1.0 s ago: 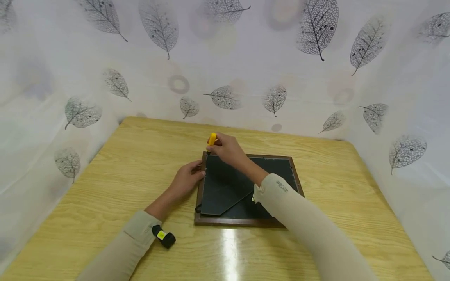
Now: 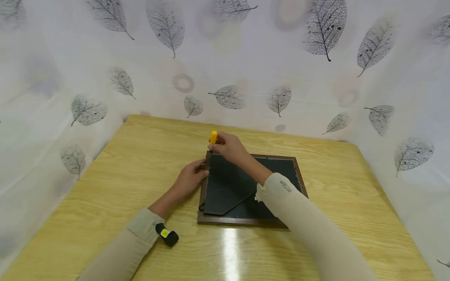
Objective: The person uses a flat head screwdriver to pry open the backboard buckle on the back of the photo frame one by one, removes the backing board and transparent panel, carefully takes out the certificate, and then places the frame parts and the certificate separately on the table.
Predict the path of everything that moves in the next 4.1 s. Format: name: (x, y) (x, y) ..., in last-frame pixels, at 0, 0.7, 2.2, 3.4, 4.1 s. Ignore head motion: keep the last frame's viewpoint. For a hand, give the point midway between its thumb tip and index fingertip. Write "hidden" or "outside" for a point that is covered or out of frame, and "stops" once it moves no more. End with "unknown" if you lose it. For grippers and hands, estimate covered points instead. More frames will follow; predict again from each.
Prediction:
yellow-handled screwdriver: (212, 142) (229, 155) (244, 169) (372, 210) (369, 216)
right hand: (209, 144) (229, 156) (249, 174) (375, 215) (373, 224)

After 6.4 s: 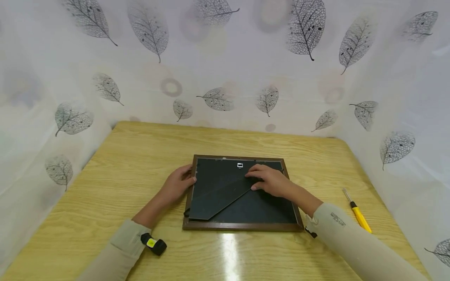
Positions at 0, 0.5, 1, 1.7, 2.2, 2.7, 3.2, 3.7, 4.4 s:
black backing board with stand: (242, 189) (242, 189) (243, 188) (251, 188) (251, 189) (251, 189) (250, 191) (259, 187) (306, 161)
right hand: (248, 182) (247, 182) (248, 180) (267, 177) (290, 180) (289, 181) (290, 185) (300, 183) (341, 182)

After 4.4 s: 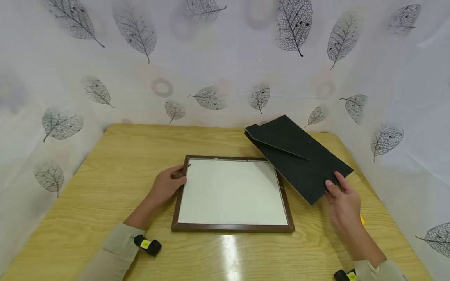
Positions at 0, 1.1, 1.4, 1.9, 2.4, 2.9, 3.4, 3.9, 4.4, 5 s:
pink-bordered paper certificate: (232, 191) (232, 191) (232, 191) (232, 191) (232, 191) (232, 191) (232, 191) (232, 191) (222, 190) (223, 191)
right hand: (333, 176) (319, 188) (317, 188) (313, 185) (315, 184) (312, 182) (265, 177) (208, 195) (185, 205) (188, 203)

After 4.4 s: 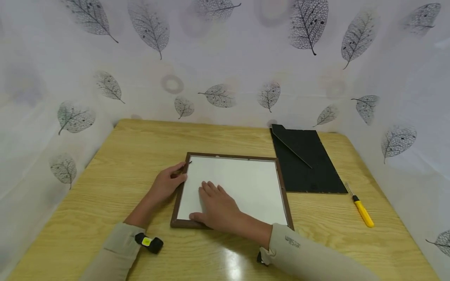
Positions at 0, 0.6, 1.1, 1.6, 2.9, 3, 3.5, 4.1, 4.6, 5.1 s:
pink-bordered paper certificate: (233, 188) (234, 189) (236, 188) (238, 188) (238, 203) (238, 203) (241, 203) (245, 204) (251, 207) (254, 212)
right hand: (195, 201) (198, 199) (199, 195) (201, 195) (197, 226) (197, 228) (200, 209) (222, 186) (231, 184) (237, 186)

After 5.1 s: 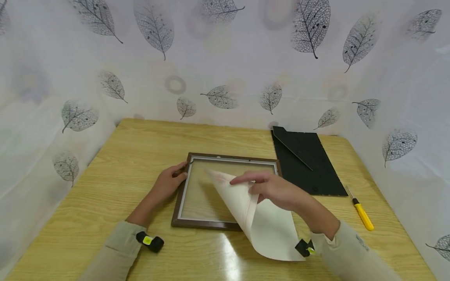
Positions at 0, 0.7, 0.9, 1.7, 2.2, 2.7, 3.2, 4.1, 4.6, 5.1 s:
brown wooden photo frame: (233, 192) (233, 192) (234, 192) (233, 192) (233, 193) (234, 198) (233, 200) stops
pink-bordered paper certificate: (255, 212) (245, 168) (254, 154) (258, 176) (254, 166) (240, 150) (235, 145) stops
left hand: (186, 167) (185, 168) (186, 168) (186, 168) (187, 170) (186, 176) (185, 179) stops
right hand: (239, 186) (263, 143) (285, 136) (299, 180) (296, 173) (277, 157) (268, 153) stops

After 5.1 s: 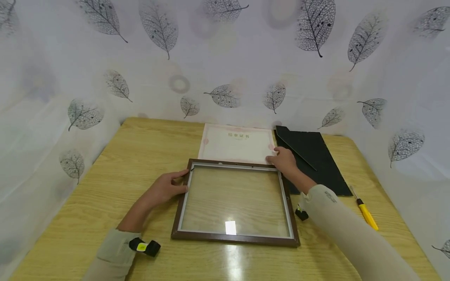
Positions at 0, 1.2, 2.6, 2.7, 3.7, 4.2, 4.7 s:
right hand: (271, 153) (255, 176) (221, 242) (221, 242) (223, 233) (222, 224) (210, 223)

